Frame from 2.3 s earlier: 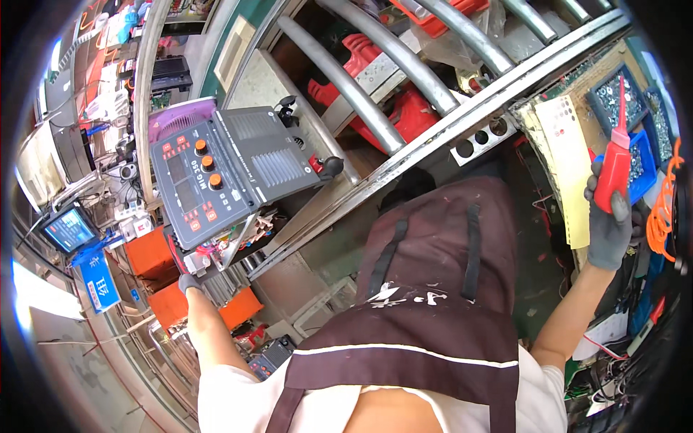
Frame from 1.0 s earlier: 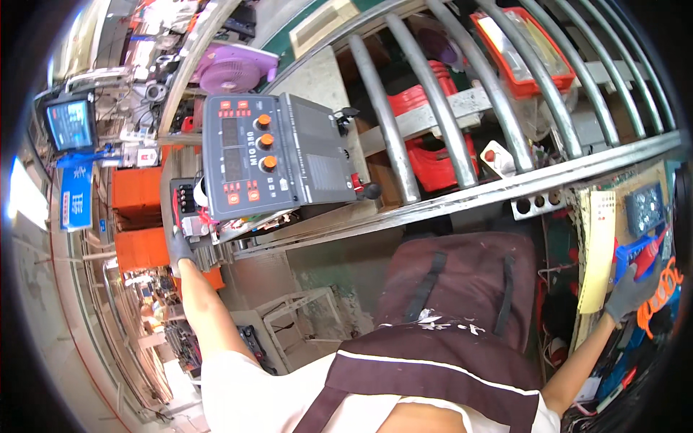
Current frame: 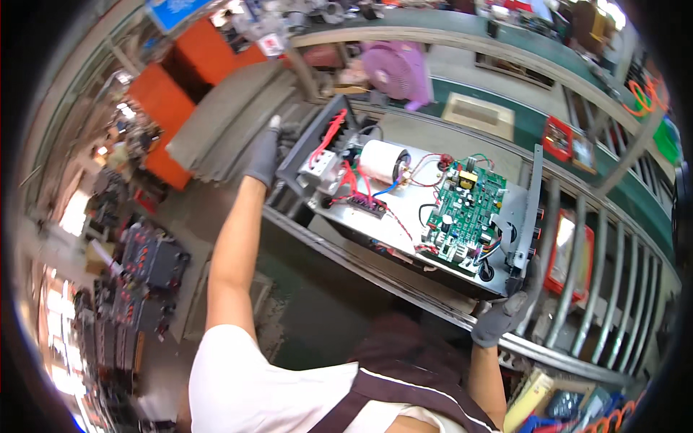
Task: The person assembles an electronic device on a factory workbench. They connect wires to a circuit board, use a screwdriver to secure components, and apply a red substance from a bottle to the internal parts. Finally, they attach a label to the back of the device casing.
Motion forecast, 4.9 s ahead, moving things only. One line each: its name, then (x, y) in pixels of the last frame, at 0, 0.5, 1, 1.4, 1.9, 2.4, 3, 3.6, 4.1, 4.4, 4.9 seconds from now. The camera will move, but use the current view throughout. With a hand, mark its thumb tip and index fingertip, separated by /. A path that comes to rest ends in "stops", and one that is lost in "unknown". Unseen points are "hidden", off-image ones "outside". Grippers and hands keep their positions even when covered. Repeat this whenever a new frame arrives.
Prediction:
open grey welding machine: (412, 206) (453, 206) (491, 199) (483, 202) (484, 215) (474, 225) (481, 222) stops
left hand: (271, 119)/(294, 130) (339, 117)/(363, 122) (384, 144)/(408, 141) (389, 158)/(411, 154) (390, 222)/(410, 212) (390, 275)/(387, 244) outside outside outside outside outside
right hand: (526, 297)/(535, 260) (583, 225)/(584, 210) (543, 293)/(545, 256) (519, 264)/(522, 259) (565, 262)/(560, 258) outside outside outside outside outside outside

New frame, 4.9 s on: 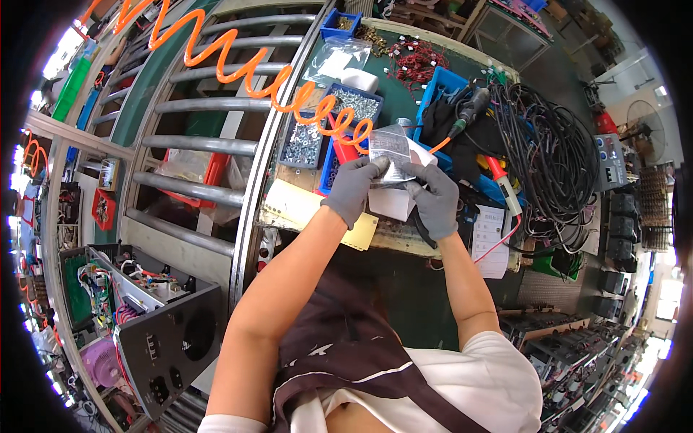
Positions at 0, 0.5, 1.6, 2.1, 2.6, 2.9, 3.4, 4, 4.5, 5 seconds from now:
open grey welding machine: (141, 323) (141, 323) (141, 323) (141, 323) (141, 323) (141, 323) (141, 323) (141, 323) (149, 310) (151, 306)
white label backing paper: (391, 200) (402, 215) (385, 214) (307, 317) (283, 398) (254, 390) (255, 423) hidden hidden hidden
silver rating label: (392, 162) (392, 159) (386, 87) (327, 44) (104, 211) (65, 299) hidden (64, 352) (124, 359) (174, 335)
left hand: (385, 157)/(390, 160) (383, 168)/(387, 164) (342, 195)/(348, 196) (306, 360)/(304, 350) (289, 400)/(292, 398) (264, 389)/(263, 389) (253, 407)/(251, 403) (262, 372)/(259, 372) (208, 353)/(204, 344) (206, 348)/(199, 342)
right hand: (407, 186)/(406, 170) (406, 205)/(431, 130) (397, 148)/(379, 87) (325, 187)/(344, 77) (94, 325)/(57, 272) unknown

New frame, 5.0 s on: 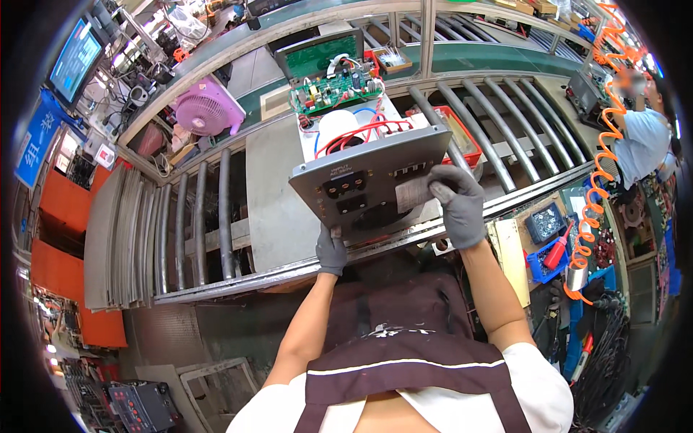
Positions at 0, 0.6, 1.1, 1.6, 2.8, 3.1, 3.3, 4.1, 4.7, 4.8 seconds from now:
open grey welding machine: (357, 152) (352, 128) (352, 119) (347, 121) (351, 128) (348, 127) (346, 126) (358, 129) stops
silver rating label: (416, 193) (384, 130) (374, 119) (372, 118) hidden hidden hidden hidden hidden hidden
left hand: (337, 226)/(330, 215) (322, 182)/(318, 184) (317, 176)/(313, 181) (317, 176)/(314, 179) (266, 135)/(266, 131) outside outside outside outside outside
right hand: (435, 186)/(435, 170) (400, 129)/(426, 97) (389, 113)/(422, 84) (383, 118)/(423, 87) (391, 161)/(391, 141) (404, 151)/(401, 156) (402, 145)/(404, 156) outside outside outside

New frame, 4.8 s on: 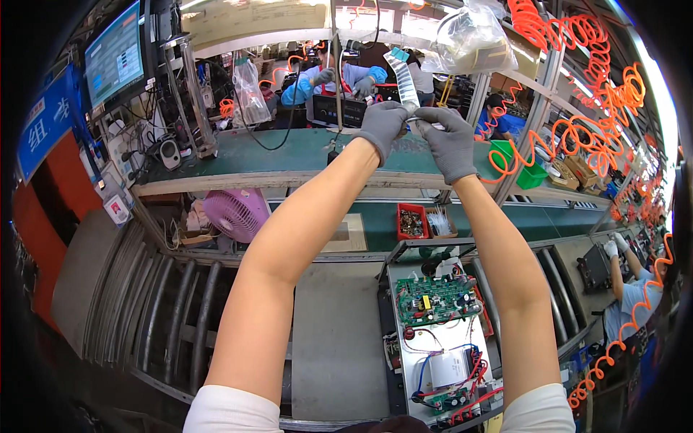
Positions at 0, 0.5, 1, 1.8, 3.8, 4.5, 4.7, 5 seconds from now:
open grey welding machine: (439, 336) (439, 336) (439, 336) (439, 336) (462, 341) (464, 345) (450, 341) (450, 345)
small barcode sticker: (413, 119) (372, 187) (344, 183) (348, 211) (506, 386) hidden hidden hidden
left hand: (410, 105)/(410, 109) (358, 176)/(364, 182) (302, 424)/(300, 422) (335, 414)/(333, 409) (499, 392)/(494, 393) (511, 387)/(497, 391) (498, 385)/(482, 389) (501, 389)/(497, 378)
right hand: (422, 124)/(420, 112) (381, 190)/(381, 184) (349, 186)/(346, 185) (357, 212)/(350, 209) (508, 387)/(515, 386) (500, 394)/(493, 399) (486, 417)/(481, 419) outside

